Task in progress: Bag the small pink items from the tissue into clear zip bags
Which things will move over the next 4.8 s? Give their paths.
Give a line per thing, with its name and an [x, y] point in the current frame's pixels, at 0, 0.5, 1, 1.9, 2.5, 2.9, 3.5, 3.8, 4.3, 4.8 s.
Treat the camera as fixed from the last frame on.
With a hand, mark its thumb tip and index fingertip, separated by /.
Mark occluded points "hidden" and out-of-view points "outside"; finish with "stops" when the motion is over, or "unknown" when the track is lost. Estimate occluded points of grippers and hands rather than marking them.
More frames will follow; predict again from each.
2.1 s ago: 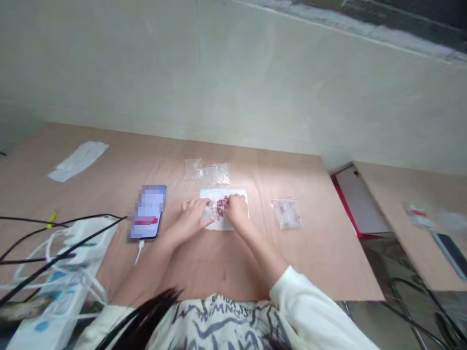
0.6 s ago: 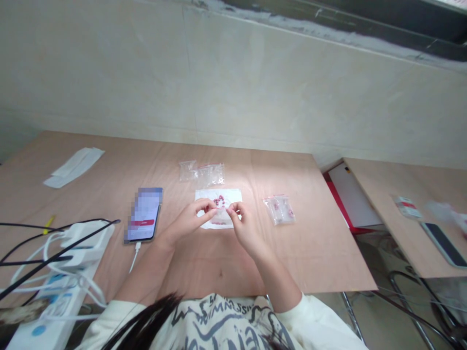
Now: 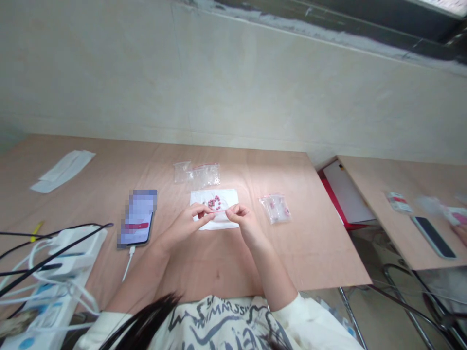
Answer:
clear zip bag with red seal: [220, 218] [262, 214] [280, 209] stops
clear zip bag with red seal: [198, 177] [198, 177] [198, 177] [210, 204] [209, 219] [213, 217] [214, 215] [214, 212] [213, 218] [213, 224]
left hand: [214, 216]/[214, 219] [210, 211]/[213, 208] [194, 191]/[197, 188] [209, 201]/[216, 213] [212, 231]/[207, 237] [213, 228]/[209, 234] [214, 225]/[211, 229] [215, 224]/[209, 231] [213, 233]/[208, 233] [210, 228]/[213, 234]
right hand: [227, 210]/[235, 217] [269, 202]/[264, 208] [288, 199]/[291, 198] [220, 215]/[211, 204] [211, 229]/[213, 236] [211, 224]/[215, 232] [211, 216]/[214, 223] [212, 218]/[217, 223] [210, 230]/[216, 231] [212, 224]/[217, 227]

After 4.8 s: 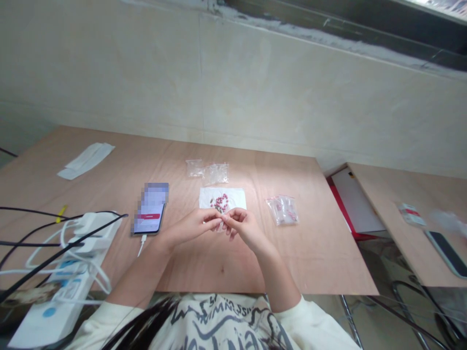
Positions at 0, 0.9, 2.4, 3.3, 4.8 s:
clear zip bag with red seal: [222, 219] [218, 216] [210, 206] stops
left hand: [220, 221]/[222, 228] [210, 220]/[208, 222] [215, 214]/[211, 199] stops
right hand: [222, 217]/[226, 221] [225, 220]/[227, 225] [229, 206]/[225, 203] [222, 202]/[221, 202] [225, 209]/[222, 209]

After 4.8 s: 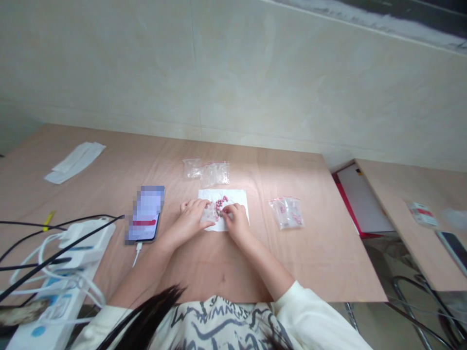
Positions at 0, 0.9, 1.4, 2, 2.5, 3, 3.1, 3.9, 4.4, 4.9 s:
clear zip bag with red seal: [209, 212] [211, 213] [219, 219] [224, 222] [225, 222] [274, 220] [303, 209] [304, 217] stops
clear zip bag with red seal: [212, 175] [212, 175] [212, 175] [212, 175] [212, 175] [212, 175] [212, 175] [212, 173] [216, 218] [220, 217]
left hand: [212, 222]/[210, 206] [213, 223]/[211, 207] [216, 211]/[216, 212] [220, 216]/[220, 220] [223, 219]/[222, 225] [220, 213]/[221, 216] [213, 207]/[212, 213] [210, 181]/[215, 181] [220, 215]/[220, 220] [223, 224]/[215, 230]
right hand: [225, 213]/[222, 213] [224, 214]/[222, 213] [231, 215]/[231, 213] [234, 217]/[234, 218] [230, 218]/[232, 222] [283, 207]/[277, 215] [308, 202]/[300, 209] [275, 209]/[275, 208] [222, 225]/[216, 209] [221, 218]/[220, 228]

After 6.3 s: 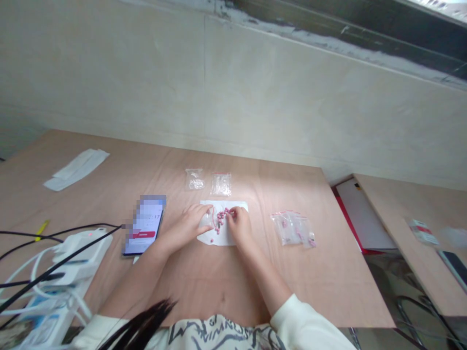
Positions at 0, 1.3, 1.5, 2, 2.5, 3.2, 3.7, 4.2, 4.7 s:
clear zip bag with red seal: [207, 219] [209, 217] [211, 216] [210, 218] [207, 217] [208, 219] [205, 221] [208, 225] [221, 231]
left hand: [212, 227]/[213, 209] [211, 225]/[214, 209] [214, 224]/[215, 209] [213, 224]/[214, 210] [210, 223]/[210, 209] [211, 225]/[213, 212] [210, 228]/[209, 214] [211, 231]/[212, 216] [218, 220]/[220, 220]
right hand: [229, 213]/[229, 213] [233, 207]/[229, 207] [223, 211]/[221, 208] [220, 213]/[218, 211] [222, 207]/[220, 209] [222, 216]/[221, 217] [222, 226]/[220, 227] [223, 220]/[222, 222] [233, 222]/[233, 223]

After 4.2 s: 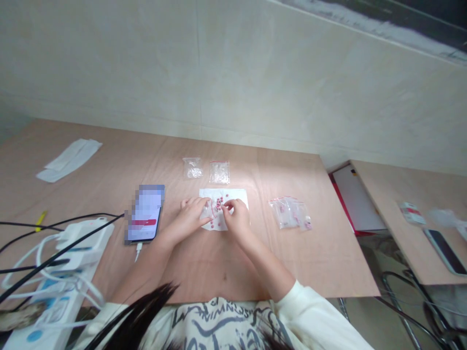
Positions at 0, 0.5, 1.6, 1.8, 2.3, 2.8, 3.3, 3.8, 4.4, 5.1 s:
clear zip bag with red seal: [208, 211] [220, 214] [217, 216] [218, 215] [212, 214] [224, 217] [228, 223] [225, 221] [310, 219] [309, 220]
clear zip bag with red seal: [193, 167] [193, 167] [193, 167] [193, 167] [193, 167] [193, 167] [193, 167] [193, 167] [193, 167] [200, 174]
left hand: [211, 217]/[212, 203] [218, 206]/[219, 206] [211, 212]/[208, 211] [210, 212]/[207, 211] [203, 210]/[203, 211] [219, 214]/[218, 217] [225, 219]/[225, 225] [221, 213]/[217, 219] [199, 210]/[199, 215] [195, 178]/[201, 176]
right hand: [222, 206]/[222, 208] [232, 207]/[232, 208] [265, 213]/[264, 212] [262, 219]/[260, 220] [230, 207]/[228, 207] [234, 206]/[235, 212] [234, 215]/[236, 220] [232, 215]/[231, 218] [310, 206]/[320, 208] [258, 206]/[253, 206]

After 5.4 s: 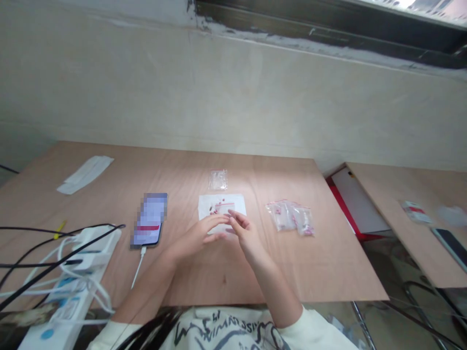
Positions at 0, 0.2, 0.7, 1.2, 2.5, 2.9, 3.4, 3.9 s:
clear zip bag with red seal: [225, 213] [220, 218] [224, 217] [215, 224] [208, 226] [209, 224] [208, 222] [205, 218]
left hand: [227, 235]/[233, 225] [216, 214]/[222, 228] [224, 231]/[219, 234] [206, 229]/[204, 234] [208, 235]/[214, 218] [208, 231]/[214, 216] [208, 230]/[212, 216] [207, 225]/[209, 210]
right hand: [230, 217]/[225, 212] [226, 235]/[219, 222] [224, 226]/[222, 233] [224, 232]/[226, 240] [221, 229]/[220, 224] [218, 223]/[216, 223] [218, 217]/[216, 216] [227, 201]/[223, 202]

